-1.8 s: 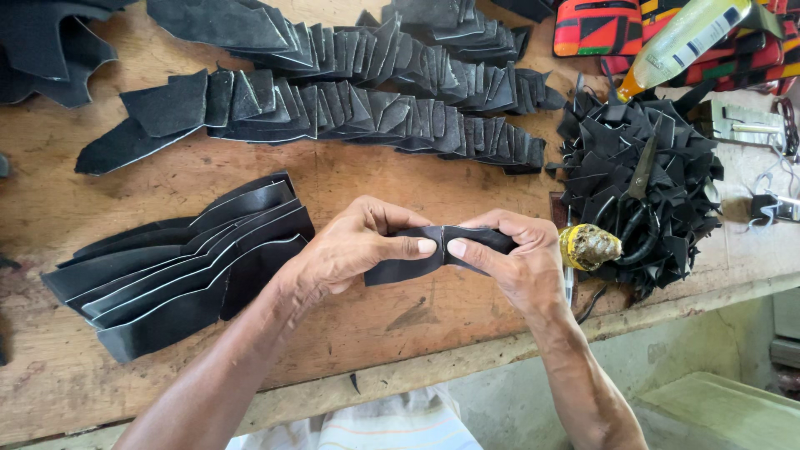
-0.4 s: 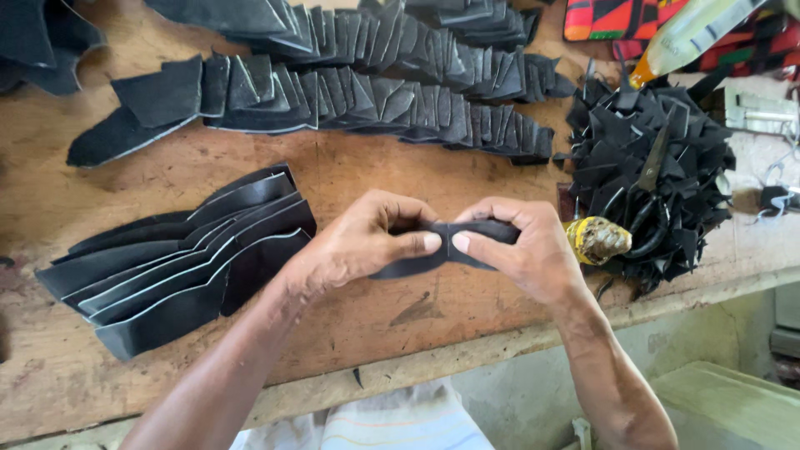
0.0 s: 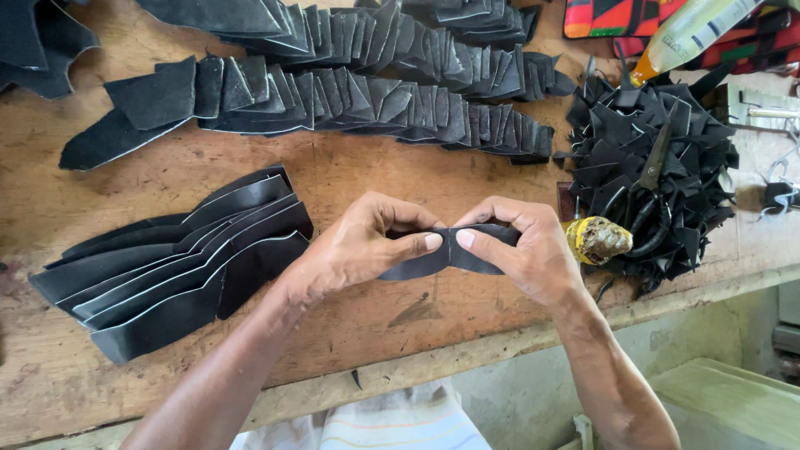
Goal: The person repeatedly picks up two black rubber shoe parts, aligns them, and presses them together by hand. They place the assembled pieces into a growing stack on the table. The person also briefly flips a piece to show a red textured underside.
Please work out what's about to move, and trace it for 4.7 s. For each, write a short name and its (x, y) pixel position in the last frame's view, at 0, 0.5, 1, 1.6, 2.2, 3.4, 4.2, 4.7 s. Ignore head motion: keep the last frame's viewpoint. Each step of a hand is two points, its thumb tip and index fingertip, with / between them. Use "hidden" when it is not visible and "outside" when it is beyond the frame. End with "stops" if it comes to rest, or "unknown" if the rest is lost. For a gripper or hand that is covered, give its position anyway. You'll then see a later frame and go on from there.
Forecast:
joined black rubber strip: (448, 249) (441, 247) (450, 234) (444, 228) (249, 297) (274, 300) stops
left hand: (439, 244)/(445, 241) (429, 235)/(438, 229) (447, 223)/(448, 231) (446, 268)/(445, 263) (210, 361)/(185, 351) outside outside outside
right hand: (463, 238)/(461, 233) (449, 232)/(452, 230) (502, 193)/(484, 182) (456, 280)/(495, 200) (291, 268)/(268, 250) outside outside outside

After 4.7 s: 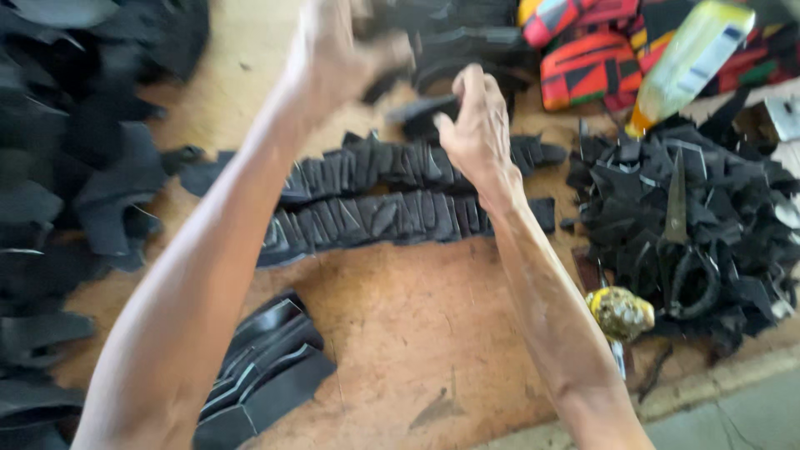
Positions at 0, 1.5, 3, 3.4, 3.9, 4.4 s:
black rubber piece with pointed corner: (385, 77) (409, 284) (372, 267) (377, 291) stops
black rubber piece, oblong: (422, 111) (459, 301) (471, 310) (496, 304) (487, 306) (482, 303)
left hand: (426, 30)/outside (400, 297)/(412, 278) (410, 295)/(418, 295) (418, 305)/(418, 295) (424, 310)/(418, 282) (427, 314)/(418, 281)
right hand: (430, 103)/(447, 85) (451, 313)/(454, 292) (464, 313)/(471, 284) (471, 308)/(484, 283) (463, 307)/(467, 284) (459, 303)/(464, 280)

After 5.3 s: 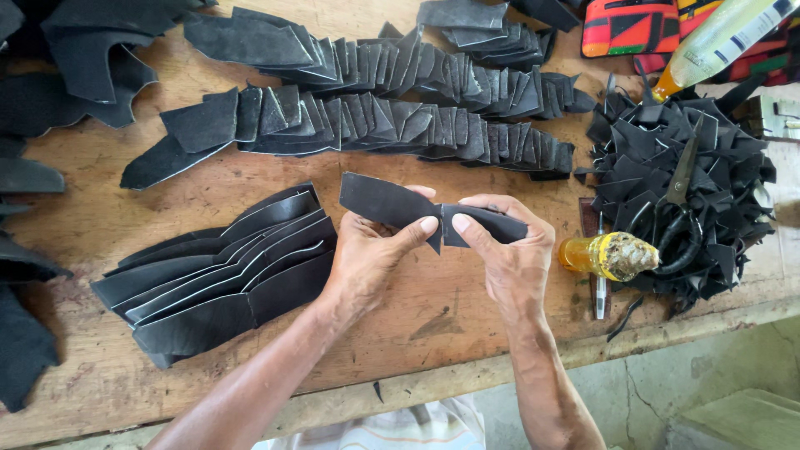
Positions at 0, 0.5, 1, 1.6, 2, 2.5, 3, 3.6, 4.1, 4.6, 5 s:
black rubber piece with pointed corner: (389, 204) (388, 202) (383, 204) (432, 272) (442, 258) (459, 263) (464, 262) (457, 257) (462, 254) stops
black rubber piece, oblong: (485, 225) (482, 221) (478, 219) (519, 217) (441, 169) (407, 181) (399, 189) stops
left hand: (435, 225)/(428, 198) (432, 221)/(428, 196) (430, 219)/(424, 196) (438, 246)/(450, 219) (434, 229)/(430, 214) (431, 219)/(426, 190) (427, 218)/(423, 201) (418, 208)/(416, 198) (417, 206)/(417, 198) (424, 209)/(423, 199) (426, 208)/(424, 201)
right hand: (460, 220)/(469, 203) (457, 218)/(465, 203) (452, 215)/(459, 203) (493, 231)/(507, 189) (454, 234)/(464, 191) (452, 234)/(453, 206) (452, 229)/(450, 208) (446, 222)/(447, 200) (451, 219)/(451, 196) stops

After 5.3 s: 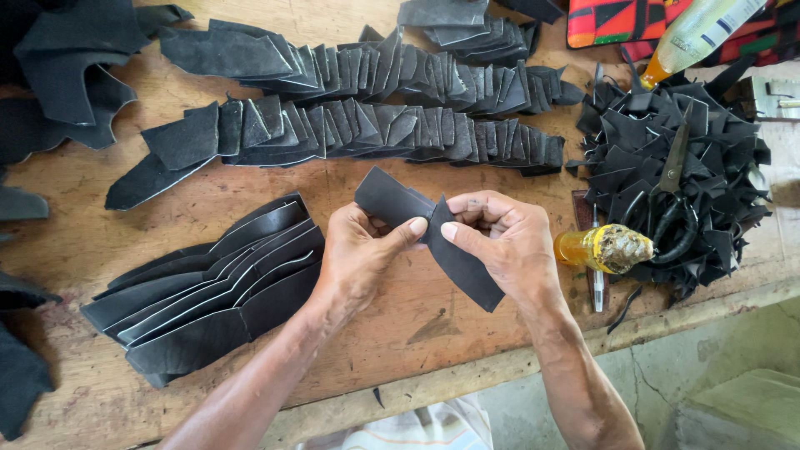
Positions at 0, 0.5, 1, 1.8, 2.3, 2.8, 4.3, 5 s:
black rubber piece with pointed corner: (465, 262) (468, 266) (463, 269) (470, 279) (477, 277) (466, 278) (431, 280) (440, 318)
black rubber piece, oblong: (392, 200) (394, 211) (388, 207) (398, 219) (409, 215) (409, 215) (484, 210) (499, 264)
left hand: (423, 223)/(421, 215) (427, 229)/(431, 214) (426, 219)/(425, 222) (428, 240)/(432, 232) (431, 232)/(436, 232) (426, 230)/(426, 227) (430, 248)/(443, 217) (458, 293)/(462, 269)
right hand: (448, 229)/(449, 206) (451, 231)/(448, 212) (446, 233)/(445, 216) (443, 245)/(431, 253) (453, 282)/(450, 269) (444, 283)/(449, 256) (479, 254)/(478, 238) (481, 306)/(483, 263)

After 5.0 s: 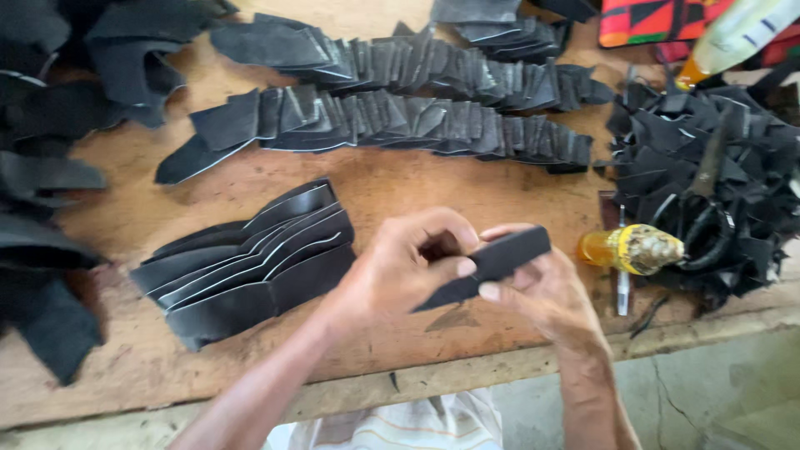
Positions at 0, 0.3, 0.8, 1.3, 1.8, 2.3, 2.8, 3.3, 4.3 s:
black rubber piece with pointed corner: (448, 292) (420, 321) (272, 295) hidden hidden hidden (240, 324) stops
black rubber piece, oblong: (511, 251) (471, 300) (345, 259) (336, 266) (326, 274) stops
black rubber piece with flared end: hidden hidden hidden hidden (531, 17) (529, 54) (476, 221) (476, 254) (464, 222)
black rubber piece with white edge: hidden hidden hidden hidden hidden hidden (533, 47) (521, 42) (477, 179)
left hand: (467, 272)/(472, 249) (401, 334)/(423, 306) (311, 309)/(308, 245) (451, 189)/(456, 132) (536, 19)/outside (517, 16)/outside (461, 198)/(464, 185) (471, 234)/(474, 224) (457, 214)/(449, 193)
right hand: (491, 289)/(495, 248) (455, 314)/(454, 292) (334, 269)/(337, 239) (537, 91)/(545, 74) (544, 16)/outside (545, 10)/outside (578, 36)/(581, 10) (515, 48)/(557, 24) (485, 185)/(490, 160)

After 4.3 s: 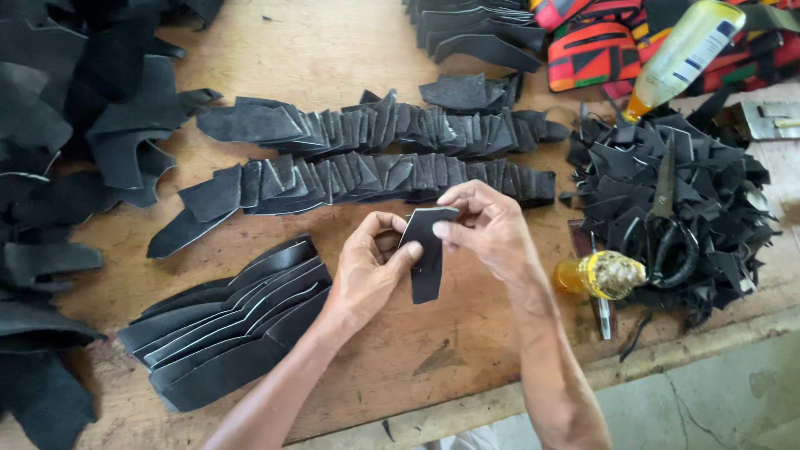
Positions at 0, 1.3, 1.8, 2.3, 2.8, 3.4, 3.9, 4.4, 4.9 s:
black rubber piece with flared end: (426, 259) (439, 316) (441, 289) (441, 280) (496, 281) (491, 328) (478, 323) (475, 319) (473, 318)
black rubber piece with white edge: (434, 217) (450, 224) (430, 216) (417, 206) (430, 237) (398, 309) stops
left hand: (419, 251)/(410, 233) (437, 312)/(442, 283) (443, 290)/(445, 249) (443, 281)/(439, 236) (437, 272)/(419, 241) (427, 314)/(425, 289) (428, 316)/(419, 284) stops
right hand: (441, 223)/(444, 199) (460, 230)/(460, 211) (491, 210)/(448, 210) (471, 229)/(448, 225) (495, 275)/(491, 262) (476, 325)/(471, 302) (465, 320)/(457, 300) (461, 318)/(453, 297) (459, 318)/(451, 297)

